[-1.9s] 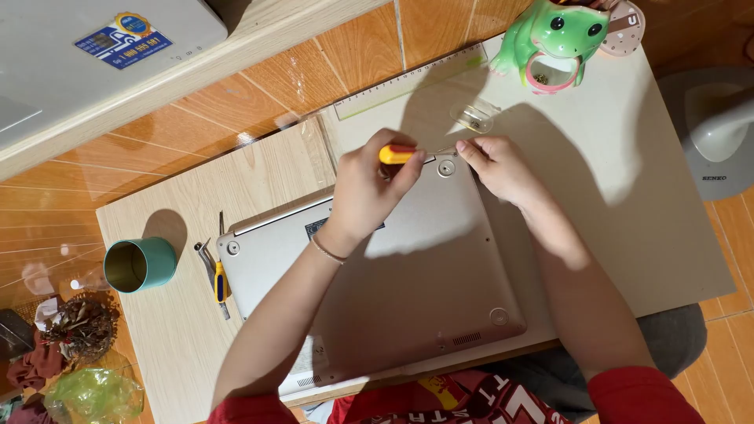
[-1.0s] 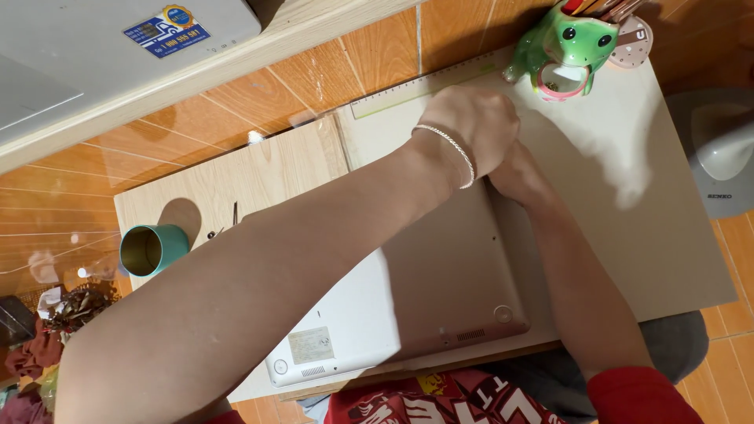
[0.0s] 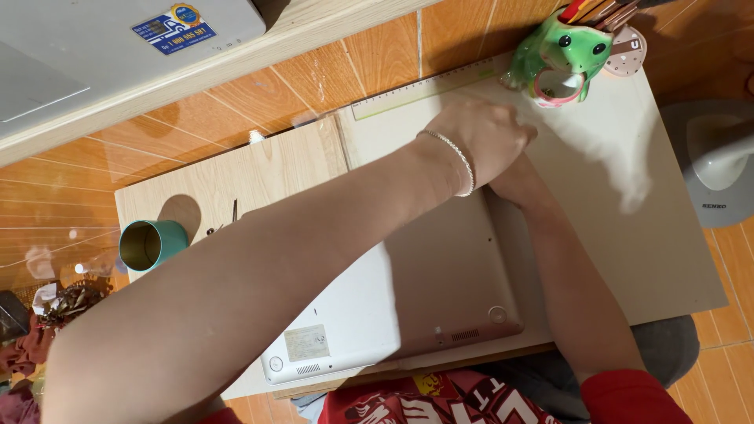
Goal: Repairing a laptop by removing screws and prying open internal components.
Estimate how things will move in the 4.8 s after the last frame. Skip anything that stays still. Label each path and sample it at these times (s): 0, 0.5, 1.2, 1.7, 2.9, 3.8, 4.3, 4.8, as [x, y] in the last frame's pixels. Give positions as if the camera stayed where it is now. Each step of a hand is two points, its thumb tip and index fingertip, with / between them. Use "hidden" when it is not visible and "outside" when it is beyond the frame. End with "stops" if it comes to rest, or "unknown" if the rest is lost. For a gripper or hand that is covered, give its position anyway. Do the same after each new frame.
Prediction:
red and yellow screwdriver: hidden hidden hidden hidden hidden hidden [238, 375] [261, 361]
left hand: [499, 150]/[516, 140] [491, 147]/[532, 130] [515, 126]/[504, 128] [474, 169]/[492, 155] [465, 168]/[469, 167] [402, 195]/[425, 160] [248, 370]/[241, 342] [267, 357]/[266, 335]
right hand: [465, 158]/[468, 134] [465, 156]/[468, 133] [464, 154]/[465, 135] [469, 162]/[470, 141] [482, 157]/[484, 147] [473, 151]/[474, 161] [489, 243]/[495, 213] [463, 319]/[482, 278]

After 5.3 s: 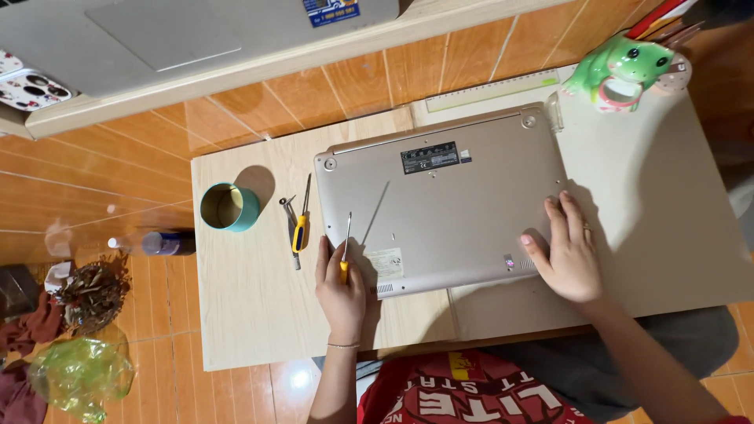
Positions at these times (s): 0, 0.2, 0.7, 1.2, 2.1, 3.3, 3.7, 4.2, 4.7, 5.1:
red and yellow screwdriver: [344, 263] [344, 264] [342, 264] [339, 259] [403, 189] [405, 199] [392, 204] [401, 208] stops
small clear plastic case: [554, 113] [554, 113] [560, 105] [537, 119] [430, 183] [454, 167] [455, 168] [449, 170] stops
left hand: [348, 263]/[342, 243] [348, 265]/[342, 246] [347, 265]/[343, 245] [346, 258]/[345, 242] [417, 190]/[417, 176] [406, 209]/[403, 200] [389, 208]/[373, 207] [396, 216]/[380, 212] stops
right hand: [529, 237]/[553, 199] [556, 173]/[567, 162] [558, 133]/[561, 125] [547, 137]/[548, 135] [439, 201]/[442, 179] [456, 187]/[475, 170] [457, 188]/[476, 171] [453, 189]/[469, 173] stops

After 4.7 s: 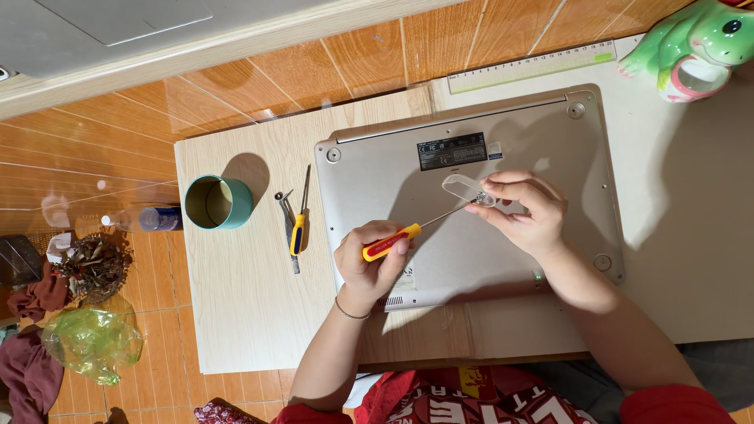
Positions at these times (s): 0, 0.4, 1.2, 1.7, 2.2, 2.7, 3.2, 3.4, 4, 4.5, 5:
red and yellow screwdriver: [413, 230] [416, 228] [399, 226] [415, 234] [415, 232] [389, 225] [361, 231] [347, 238] [274, 268] stops
small clear plastic case: [469, 190] [469, 190] [471, 190] [469, 191] [467, 193] [463, 195] [642, 197] [660, 206] [626, 201] hidden hidden
tiny dark screw: hidden hidden hidden hidden hidden [465, 197] [442, 200] [427, 205] [329, 227] [326, 223] [324, 223]
left hand: [407, 236]/[389, 232] [410, 236]/[389, 232] [395, 238]/[377, 233] [408, 243]/[393, 237] [409, 240]/[394, 236] [373, 231]/[363, 227] [337, 233]/[333, 232] [324, 240]/[322, 240] [255, 272]/[258, 275] [255, 269]/[260, 271] [256, 267]/[260, 269]
right hand: [469, 205]/[493, 189] [469, 205]/[491, 190] [471, 204]/[489, 184] [469, 207]/[486, 187] [467, 208]/[484, 188] [467, 207]/[481, 186] [643, 213]/[661, 194] [661, 223]/[680, 207] [485, 208]/[487, 182] [350, 215]/[339, 214] [346, 216]/[337, 215]

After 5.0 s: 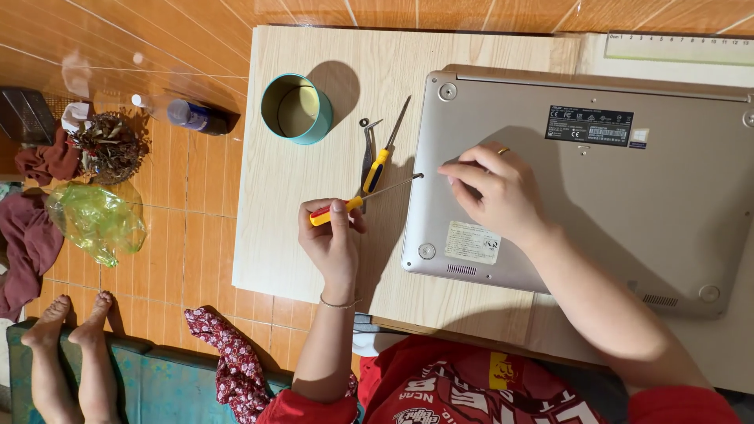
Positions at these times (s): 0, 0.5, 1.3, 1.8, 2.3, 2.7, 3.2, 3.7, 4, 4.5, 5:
red and yellow screwdriver: [355, 203] [357, 204] [349, 204] [347, 207] [347, 208] [349, 208] [357, 210] [374, 198] [377, 198] hidden hidden
left hand: [339, 202]/[338, 205] [340, 202]/[340, 205] [330, 205]/[330, 210] [329, 208]/[329, 211] [329, 210]/[329, 213] [329, 209]/[329, 212] [351, 202]/[352, 200] [374, 193]/[365, 192] [379, 194]/[369, 192] [426, 180]/[404, 188] [432, 178]/[446, 160]
right hand: [453, 175]/[445, 171] [440, 201]/[424, 186] [440, 196]/[428, 180] [438, 194]/[427, 183] [439, 196]/[425, 185] [442, 196]/[426, 183] [438, 184]/[432, 175] [441, 185]/[433, 178] [442, 187]/[433, 178] [444, 185]/[432, 174] [446, 194]/[444, 184]

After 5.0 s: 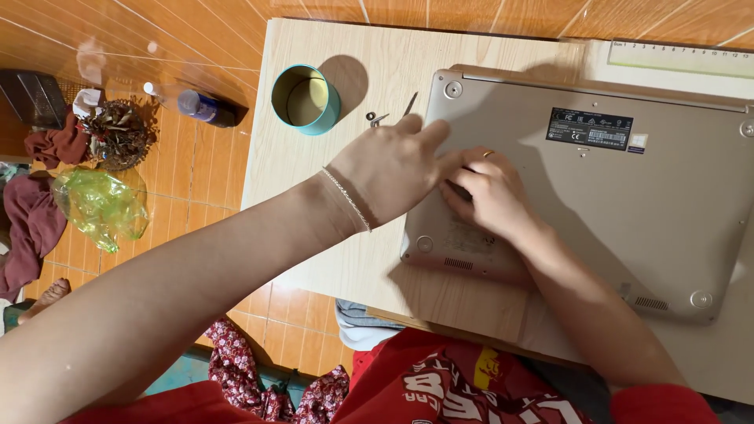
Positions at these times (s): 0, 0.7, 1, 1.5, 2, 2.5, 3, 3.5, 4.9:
red and yellow screwdriver: hidden hidden hidden [399, 164] [348, 199] [332, 239] [332, 246] stops
left hand: [433, 166]/[447, 149] [436, 168]/[473, 134] [432, 164]/[456, 132] [393, 180]/[435, 148] [342, 209]/[348, 181] [323, 240]/[326, 234] [319, 247]/[324, 241] [324, 245]/[330, 241] [331, 248]/[332, 241]
right hand: [446, 188]/[444, 178] [446, 192]/[449, 184] [446, 190]/[445, 180] [445, 185]/[444, 179] [443, 189]/[426, 163] [426, 174]/[422, 167] [435, 177]/[438, 174] [482, 270]/[488, 269] [485, 291]/[484, 270]

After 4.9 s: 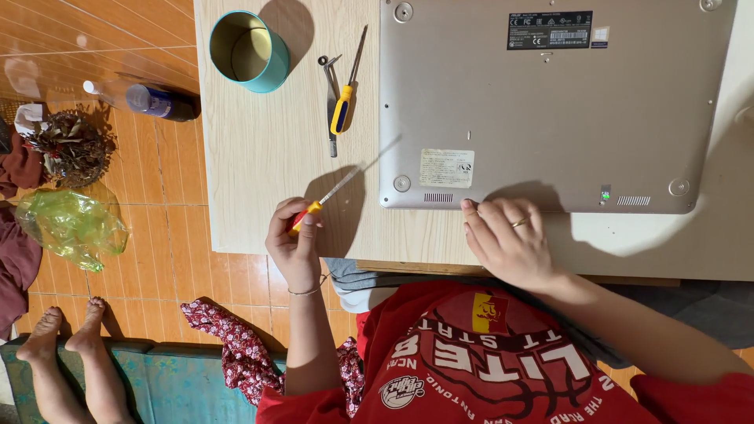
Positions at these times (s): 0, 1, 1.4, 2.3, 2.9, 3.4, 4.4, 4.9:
red and yellow screwdriver: [315, 208] [427, 217] hidden hidden hidden hidden hidden hidden
left hand: [309, 212]/[308, 205] [420, 220]/[411, 222] [446, 230]/[434, 237] [475, 216]/[497, 184] [475, 225]/[516, 188] [472, 221]/[507, 187] [474, 220]/[562, 188] [440, 243]/[474, 231]
right hand: [474, 222]/[469, 201] [469, 210]/[473, 197] [472, 209]/[473, 195] [451, 123]/[459, 118] [453, 127]/[461, 121] [449, 128]/[461, 120] [447, 127]/[461, 119] [450, 122]/[462, 115]

